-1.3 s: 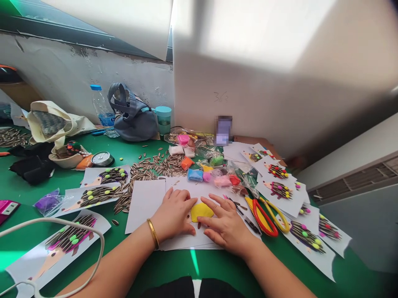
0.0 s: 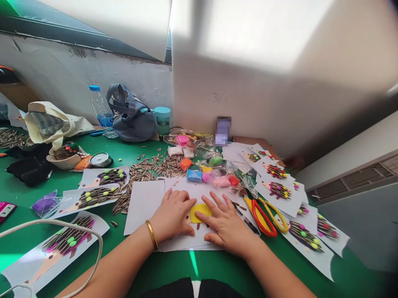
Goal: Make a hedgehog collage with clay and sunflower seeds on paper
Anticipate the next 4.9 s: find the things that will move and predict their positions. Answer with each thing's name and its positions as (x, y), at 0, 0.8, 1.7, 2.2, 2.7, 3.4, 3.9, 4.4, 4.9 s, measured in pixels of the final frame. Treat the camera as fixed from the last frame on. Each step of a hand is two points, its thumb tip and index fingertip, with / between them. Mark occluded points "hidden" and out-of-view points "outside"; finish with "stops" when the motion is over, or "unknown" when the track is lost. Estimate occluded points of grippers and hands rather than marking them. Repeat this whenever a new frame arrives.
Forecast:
right hand: (203, 241)/(196, 215) (205, 232)/(200, 211) (199, 228)/(196, 206) (194, 233)/(190, 207) (196, 227)/(193, 205) (206, 222)/(202, 209) (202, 230)/(197, 213) (208, 223)/(203, 211) (206, 234)/(198, 220)

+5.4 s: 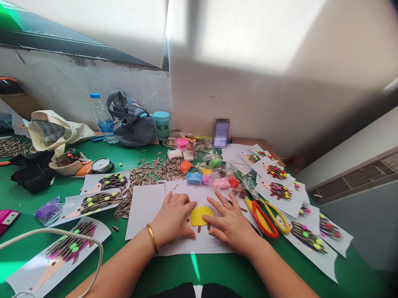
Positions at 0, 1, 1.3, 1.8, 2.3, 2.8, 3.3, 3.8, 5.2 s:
right hand: (211, 231)/(204, 219) (215, 218)/(210, 205) (212, 222)/(205, 209) (218, 214)/(211, 209) (214, 224)/(207, 221) (205, 236)/(196, 226) (197, 232)/(190, 213) (196, 231)/(190, 212) (200, 223)/(196, 207)

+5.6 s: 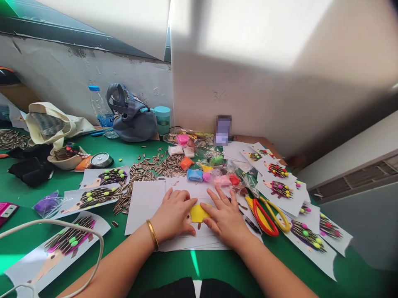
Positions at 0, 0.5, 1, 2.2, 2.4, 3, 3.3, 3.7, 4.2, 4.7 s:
right hand: (205, 217)/(201, 205) (210, 217)/(204, 205) (208, 223)/(203, 208) (220, 212)/(211, 207) (223, 213)/(212, 210) (211, 209)/(211, 196) (208, 212)/(208, 194) (207, 214)/(206, 194) (210, 210)/(209, 192) (212, 211)/(210, 193)

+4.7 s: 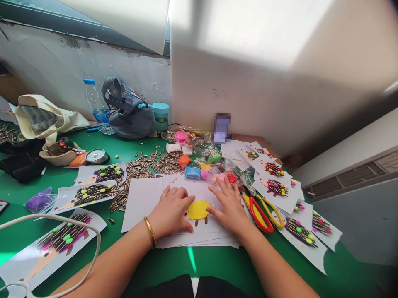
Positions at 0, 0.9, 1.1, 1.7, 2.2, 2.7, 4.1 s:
left hand: (192, 233)/(196, 199) (192, 234)/(196, 200) (193, 233)/(196, 200) (192, 234)/(196, 200) (182, 200)/(189, 187) (178, 199)/(177, 198) (180, 198)/(176, 200)
right hand: (209, 208)/(208, 190) (207, 225)/(198, 223) (205, 227)/(196, 222) (207, 216)/(200, 202) (220, 206)/(209, 196) (217, 206)/(209, 203) (217, 203)/(217, 206)

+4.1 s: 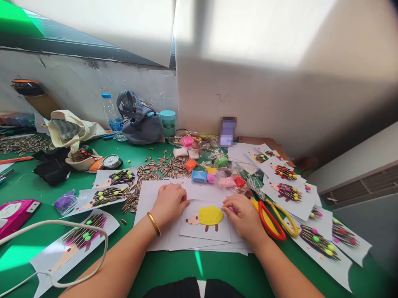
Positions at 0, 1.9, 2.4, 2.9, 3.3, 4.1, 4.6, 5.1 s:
handful of sunflower seeds: hidden hidden (177, 162) (187, 180) (195, 209) (178, 193) (188, 201) (186, 199)
left hand: (188, 201)/(184, 203) (181, 163)/(179, 162) (180, 160)/(177, 162) (190, 167)/(191, 179) (203, 192)/(202, 202) (183, 183)/(185, 183) (193, 203)/(193, 201) (191, 202)/(190, 202)

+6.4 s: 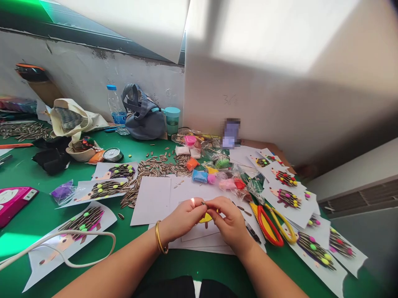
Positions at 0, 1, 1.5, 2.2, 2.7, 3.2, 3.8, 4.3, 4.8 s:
hedgehog paper card with yellow clay: (203, 225) (203, 225) (203, 225) (203, 225) (203, 225) (203, 225) (204, 216) stops
handful of sunflower seeds: (200, 205) (200, 207) (201, 208) (185, 190) (189, 197) (188, 196) hidden hidden hidden
single sunflower seed: hidden hidden (204, 206) (206, 188) (200, 193) (209, 195) (215, 196) (204, 205) (201, 208)
left hand: (210, 207)/(207, 216) (203, 213)/(201, 214) (206, 209)/(205, 216) (190, 189)/(192, 194) (199, 195)/(200, 196) (193, 195)/(194, 199) (190, 209)/(189, 199) (192, 204)/(193, 197) (192, 204)/(193, 197)
right hand: (210, 210)/(205, 205) (208, 210)/(203, 211) (209, 206)/(204, 208) (210, 189)/(206, 190) (205, 194)/(200, 194) (212, 197)/(208, 195) (215, 194)/(216, 193) (207, 206)/(203, 207) (205, 208)/(201, 209)

